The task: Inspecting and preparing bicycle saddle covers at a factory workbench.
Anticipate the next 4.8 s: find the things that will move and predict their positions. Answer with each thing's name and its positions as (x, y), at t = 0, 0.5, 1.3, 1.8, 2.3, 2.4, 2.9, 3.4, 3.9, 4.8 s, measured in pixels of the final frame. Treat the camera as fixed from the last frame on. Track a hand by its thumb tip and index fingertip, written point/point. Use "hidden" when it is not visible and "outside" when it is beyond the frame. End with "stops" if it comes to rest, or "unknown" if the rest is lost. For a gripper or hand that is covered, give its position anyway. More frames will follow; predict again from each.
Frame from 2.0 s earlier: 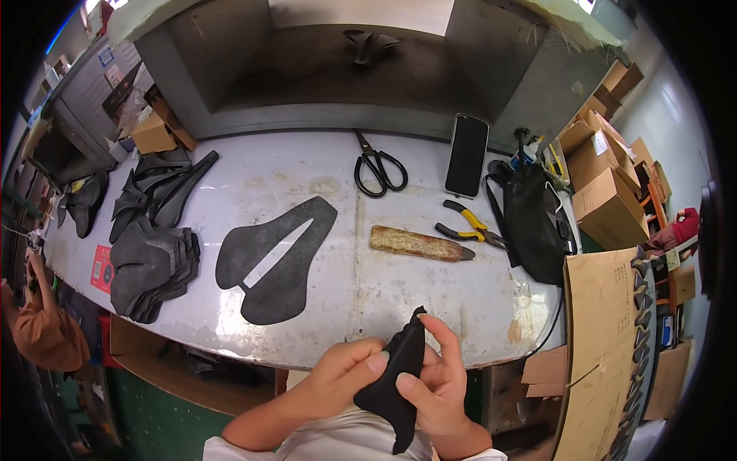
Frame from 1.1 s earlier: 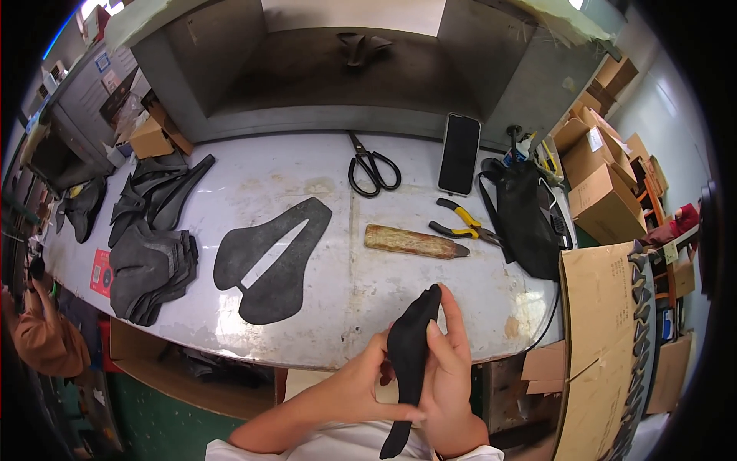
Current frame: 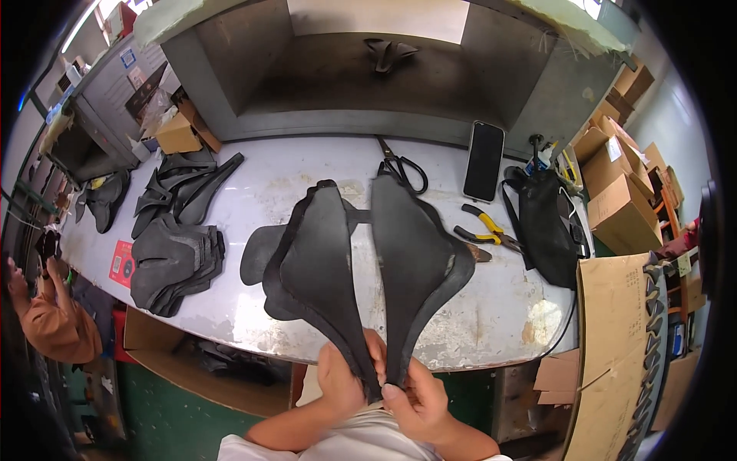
black forked foam saddle pad: hidden hidden outside outside hidden (641, 367) (372, 303) (359, 298) (378, 298) (401, 320)
left hand: (331, 338)/(379, 360) (357, 329)/(377, 354) (350, 314)/(344, 326) (350, 312)/(344, 324) (398, 340)/(393, 347) (429, 360)/(426, 364) (362, 301)/(359, 262) (363, 302)/(331, 256) (366, 304)/(333, 255) (397, 361)/(407, 338)
right hand: (382, 393)/(388, 358) (385, 401)/(385, 387) outside outside unknown

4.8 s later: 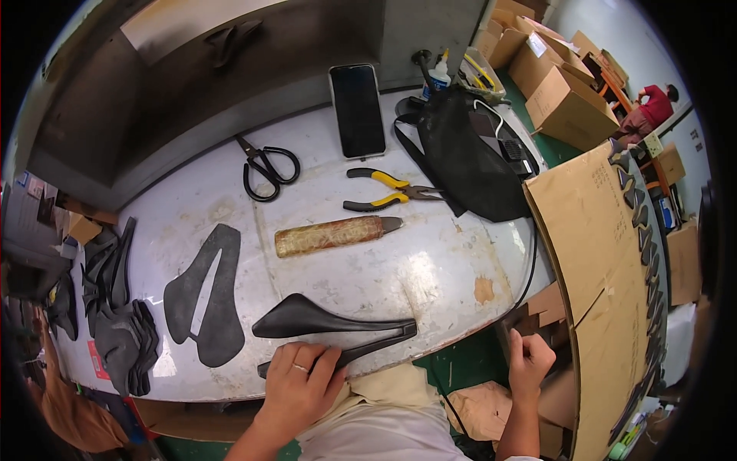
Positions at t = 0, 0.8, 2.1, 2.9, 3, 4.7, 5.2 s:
flat dark slotted saddle cover: (205, 297) (158, 338) (336, 355) (330, 341) (330, 337) (363, 419) (393, 407)
black forked foam saddle pad: (322, 334) (307, 346) (342, 328) (342, 328) (342, 328) (397, 402) (426, 356)
left hand: (340, 373)/(337, 351) (130, 348)/(135, 342) (309, 405)/(296, 373) (292, 376)/(258, 325) (286, 372)/(248, 324) (275, 398)/(282, 387) (299, 388)/(314, 377)
right hand: (516, 332)/(523, 347) (325, 393)/(333, 388) (441, 348)/(452, 342) (413, 331)/(424, 322) (413, 331)/(423, 320) (442, 345)/(443, 337) (393, 404)/(386, 385)

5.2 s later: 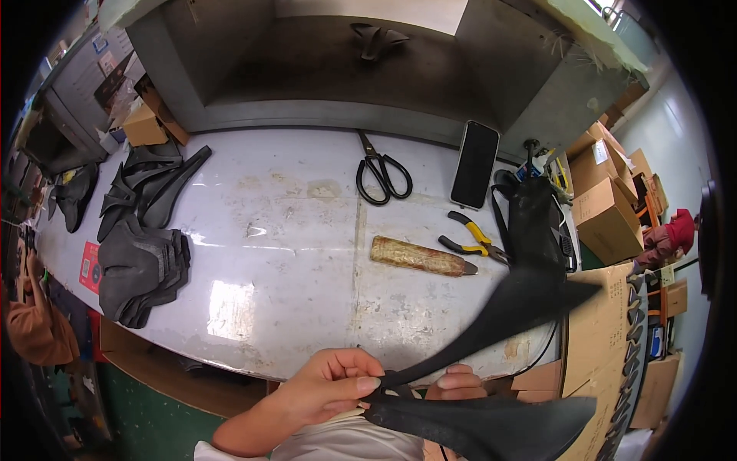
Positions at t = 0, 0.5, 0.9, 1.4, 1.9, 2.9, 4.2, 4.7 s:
flat dark slotted saddle cover: (443, 415) (466, 427) (480, 404) (495, 384) (482, 366) (490, 385) (495, 375) (483, 383)
black forked foam saddle pad: (489, 375) (504, 390) (490, 388) (484, 374) (477, 358) (483, 382) (475, 379) (474, 375)
left hand: (367, 383)/(381, 376) (392, 399)/(402, 393) (390, 407)/(387, 405) (393, 401)/(414, 377) (383, 397)/(402, 372) (385, 397)/(405, 371) (383, 417)/(415, 392) (383, 421)/(411, 385)
right hand: (444, 412)/(449, 394) (406, 409)/(423, 400) (426, 416)/(434, 401) (398, 403)/(397, 392) (417, 393)/(403, 386) (435, 398)/(424, 386) (425, 421)/(424, 406) (412, 410)/(422, 408)

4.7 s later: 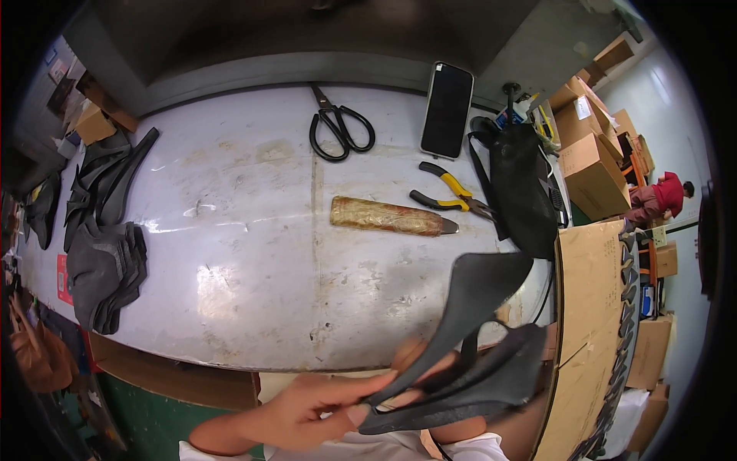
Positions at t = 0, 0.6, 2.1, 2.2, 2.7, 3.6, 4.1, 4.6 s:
flat dark slotted saddle cover: (472, 364) (472, 363) (434, 349) (436, 347) (429, 386) (384, 420) (373, 429) (410, 366)
black forked foam saddle pad: (461, 355) (461, 362) (416, 349) (418, 348) (393, 379) (375, 413) (367, 422) (393, 389)
left hand: (360, 413)/(387, 371) (342, 409)/(373, 374) (378, 350)/(357, 292) (381, 352)/(358, 293) (370, 378)/(374, 318) (380, 412)/(409, 355) (370, 417)/(382, 386) (374, 407)/(382, 344)
right hand: (391, 400)/(403, 396) (423, 369)/(410, 363) (377, 373)/(388, 359) (367, 374)/(384, 358) (438, 375)/(429, 358) (385, 419)/(403, 407) (390, 417)/(404, 408) (390, 377)/(421, 323)

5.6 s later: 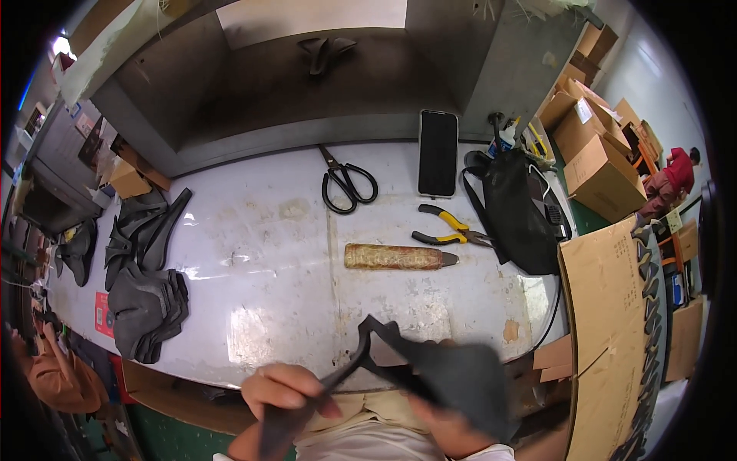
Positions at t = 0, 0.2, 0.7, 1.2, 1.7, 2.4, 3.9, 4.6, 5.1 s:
flat dark slotted saddle cover: (403, 371) (398, 370) (389, 412) (386, 427) (397, 430) (398, 431) (407, 425) (407, 416) (401, 380)
black forked foam saddle pad: (386, 380) (387, 370) (389, 407) (390, 419) (387, 427) (388, 428) (413, 414) (412, 403) (407, 380)
left hand: (272, 416)/(299, 402) (333, 385)/(327, 361) (381, 416)/(384, 338) (374, 424)/(393, 374) (363, 434)/(399, 393) (374, 432)/(404, 396) (377, 433)/(398, 390) (376, 424)/(393, 387) (376, 419)/(367, 356)
right hand: (457, 350)/(438, 360) (436, 329)/(419, 337) (396, 404)/(385, 398) (412, 403)/(395, 396) (429, 392)/(413, 411) (401, 398)/(413, 398) (423, 421)/(418, 392) (428, 378)/(389, 405) (382, 423)/(369, 376)

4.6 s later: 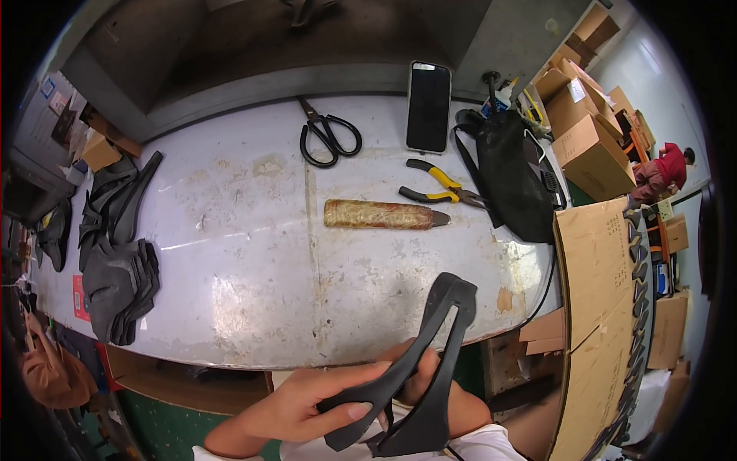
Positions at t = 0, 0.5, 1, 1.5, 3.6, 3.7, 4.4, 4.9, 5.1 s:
flat dark slotted saddle cover: (397, 398) (390, 357) (387, 359) (392, 361) (329, 280) (331, 281) (376, 318) (393, 348) (378, 349)
black forked foam saddle pad: (403, 383) (396, 357) (392, 353) (399, 355) (329, 280) (331, 281) (363, 308) (377, 344) (362, 344)
left hand: (363, 408)/(381, 366) (363, 401)/(351, 329) (354, 376)/(351, 328) (370, 385)/(366, 335) (319, 320)/(283, 270) (317, 320)/(282, 271) (354, 378)/(345, 316) (351, 408)/(348, 350) (345, 413)/(338, 364)
right hand: (422, 356)/(376, 384) (370, 408)/(353, 352) (377, 411)/(345, 354) (392, 360)/(398, 284) (346, 446)/(357, 369) (338, 440)/(345, 373) (439, 388)/(437, 376) (435, 402)/(430, 374) (415, 379)/(425, 357)

